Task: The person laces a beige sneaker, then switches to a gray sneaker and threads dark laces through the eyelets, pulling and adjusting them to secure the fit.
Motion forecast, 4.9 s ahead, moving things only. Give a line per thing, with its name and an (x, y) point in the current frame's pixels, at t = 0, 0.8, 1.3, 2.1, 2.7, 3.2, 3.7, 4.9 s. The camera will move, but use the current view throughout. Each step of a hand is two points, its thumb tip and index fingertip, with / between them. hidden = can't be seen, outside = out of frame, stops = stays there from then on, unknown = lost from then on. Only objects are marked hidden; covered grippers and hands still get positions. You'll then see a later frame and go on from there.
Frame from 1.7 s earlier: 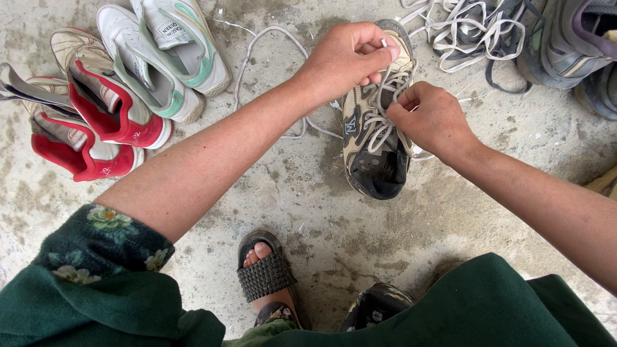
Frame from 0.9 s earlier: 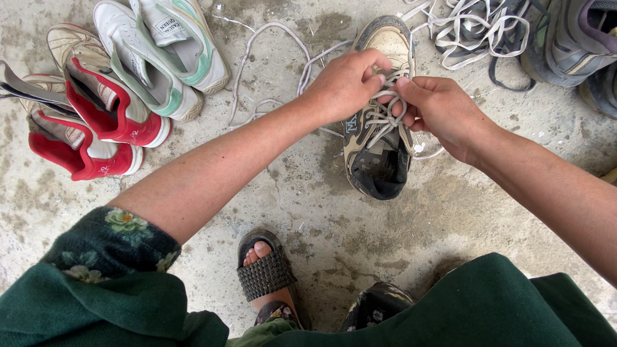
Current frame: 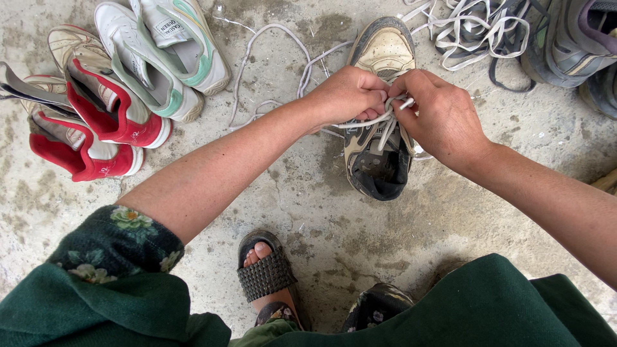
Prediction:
beige sneaker with black collar: (380, 116) (378, 112) (369, 115) (375, 114) (368, 112) (366, 110) (386, 100) outside
off-white shoelace: (388, 114) (391, 105) (390, 107) (388, 109) (390, 113) (387, 116) outside outside
left hand: (383, 98)/(391, 96) (387, 92)/(381, 92) (365, 86)/(364, 91) (376, 82)/(367, 86) (395, 86)/(378, 98) (387, 85)/(373, 95) (380, 161)/(349, 144) outside
right hand: (396, 102)/(401, 94) (406, 108)/(422, 111) (403, 124)/(416, 128) (406, 124)/(411, 113) (400, 126)/(413, 135) (397, 131)/(414, 141) (396, 146)/(418, 162) outside

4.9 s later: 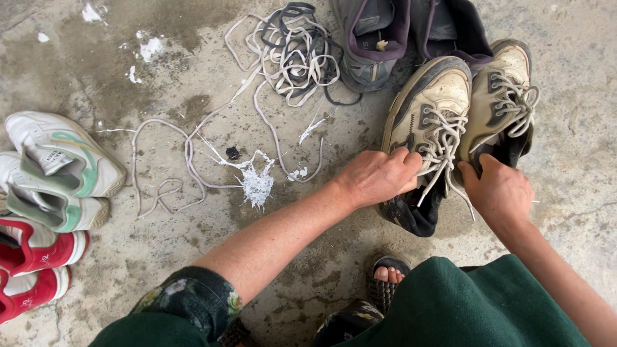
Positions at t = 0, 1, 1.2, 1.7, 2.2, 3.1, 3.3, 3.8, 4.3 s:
beige sneaker with black collar: (426, 140) (506, 98) (514, 96) (287, 161) stops
beige sneaker with black collar: (501, 106) (554, 124) (562, 119) hidden hidden hidden (445, 185) stops
gray sneaker with purple lining: (451, 29) (451, 29) (451, 29) (451, 29) (451, 29) (251, 190) (176, 203) (189, 169) (138, 192)
dark gray shoelace: (308, 48) (308, 48) (308, 48) (308, 48) (308, 48) (308, 48) (308, 48) (308, 48) (282, 25)
left hand: (415, 171)/(403, 166) (478, 131)/(466, 120) (479, 131)/(475, 110) (319, 133)/(318, 124) (264, 151)/(264, 145) (308, 234)/(265, 136) (246, 235)/(208, 149) (211, 217)/(209, 193) (189, 137)/(192, 129)
right hand: (459, 165)/(483, 178) (489, 176)/(506, 178) (508, 170)/(535, 173) (338, 101)/(343, 101) (422, 69)/(436, 67) (272, 181)/(287, 170) (243, 200)/(256, 188) (247, 226)/(242, 217) (250, 44)/(250, 47)

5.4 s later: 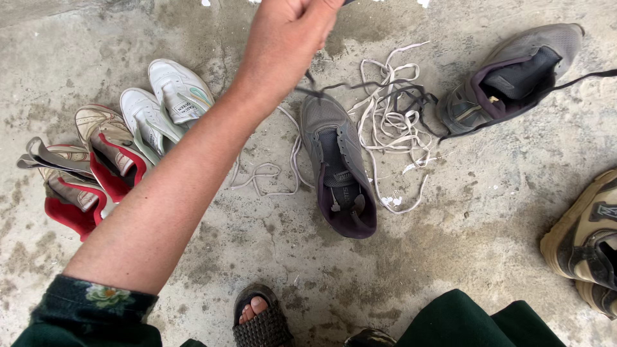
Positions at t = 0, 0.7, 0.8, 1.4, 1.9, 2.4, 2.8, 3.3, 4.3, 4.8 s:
gray sneaker with purple lining: (337, 166) (337, 166) (337, 166) (337, 166) (342, 170) (336, 184) (340, 187) (340, 187) (336, 190) (351, 181)
dark gray shoelace: (453, 111) (404, 105) (406, 120) (461, 146) (451, 141) (439, 141) (440, 145) (443, 144) (438, 143) (435, 140)
left hand: outside/(330, 34) (395, 85)/(379, 111) (385, 97)/(370, 121) (365, 125)/(356, 144) (313, 181)/(321, 150) (363, 177)/(346, 153) (360, 176)/(358, 163) (349, 173)/(361, 170) (348, 172)/(346, 164) (312, 141)/(315, 144)
right hand: (487, 68)/(510, 55) (398, 112)/(401, 86) (422, 104)/(423, 99) (376, 137)/(377, 131) (382, 150)/(386, 149) (378, 173)/(379, 170) (377, 175)/(379, 172) (375, 174)/(380, 171) (353, 190)/(378, 169) (382, 172)/(391, 177)

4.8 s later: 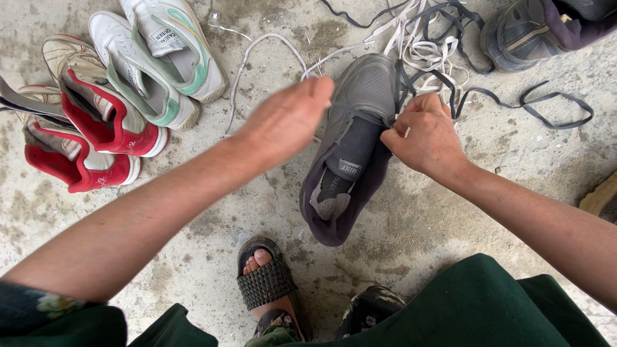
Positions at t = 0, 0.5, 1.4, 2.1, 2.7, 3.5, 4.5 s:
gray sneaker with purple lining: (352, 149) (347, 147) (352, 152) (355, 160) (361, 162) (359, 162) (369, 148)
dark gray shoelace: (453, 96) (410, 84) (438, 88) (446, 93) (448, 93) (380, 121) (401, 103)
left hand: (306, 103)/(310, 107) (336, 57)/(326, 58) (342, 140)/(338, 103) (343, 127)/(356, 118) (353, 123)/(356, 124) outside/(213, 11) (284, 86)/(283, 100)
right hand: (388, 138)/(399, 143) (379, 121)/(398, 112) (477, 14)/(475, 7) (366, 132)/(370, 122) (369, 129)/(377, 128) (367, 171)/(388, 163) (386, 144)/(389, 131)

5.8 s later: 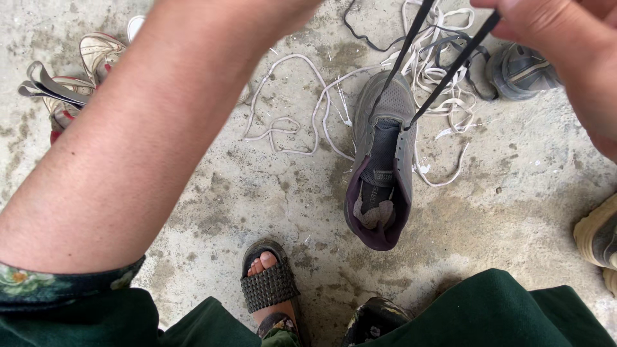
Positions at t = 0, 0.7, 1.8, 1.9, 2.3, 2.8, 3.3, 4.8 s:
dark gray shoelace: (429, 87) (412, 60) (378, 63) (379, 63) (409, 77) (466, 74) (478, 67) (437, 108)
left hand: outside (384, 110)/(371, 101) (354, 83)/(360, 97) (353, 85)/(359, 97) (363, 61)/(339, 49) (418, 1)/(392, 39) (373, 17)/(378, 34) (362, 142)/(367, 136)
right hand: (509, 3)/(480, 2) outside (398, 150)/(414, 152) (396, 149)/(412, 147) (413, 92)/(415, 99) outside/(520, 26) (549, 34)/(545, 46) (388, 137)/(391, 135)

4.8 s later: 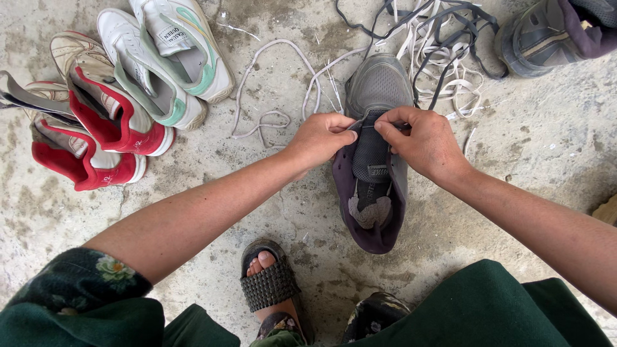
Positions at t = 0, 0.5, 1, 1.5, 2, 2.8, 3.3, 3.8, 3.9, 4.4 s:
dark gray shoelace: (429, 96) (428, 98) (427, 97) (421, 98) (383, 113) (391, 103) (352, 126) (324, 126) stops
left hand: (354, 136)/(359, 129) (358, 130)/(360, 131) (360, 130)/(362, 129) (353, 122)/(350, 123) (315, 71)/(317, 71) (372, 125)/(354, 132) (291, 142)/(280, 143) (305, 141)/(297, 121) (342, 146)/(328, 134) (309, 145)/(306, 142)
right hand: (380, 130)/(383, 127) (377, 125)/(383, 125) (376, 131)/(382, 130) (357, 152)/(379, 144) (369, 145)/(382, 160) (371, 147)/(383, 166) (368, 145)/(376, 163) (368, 148)/(379, 167) (367, 150)/(380, 168) (363, 152)/(377, 170)

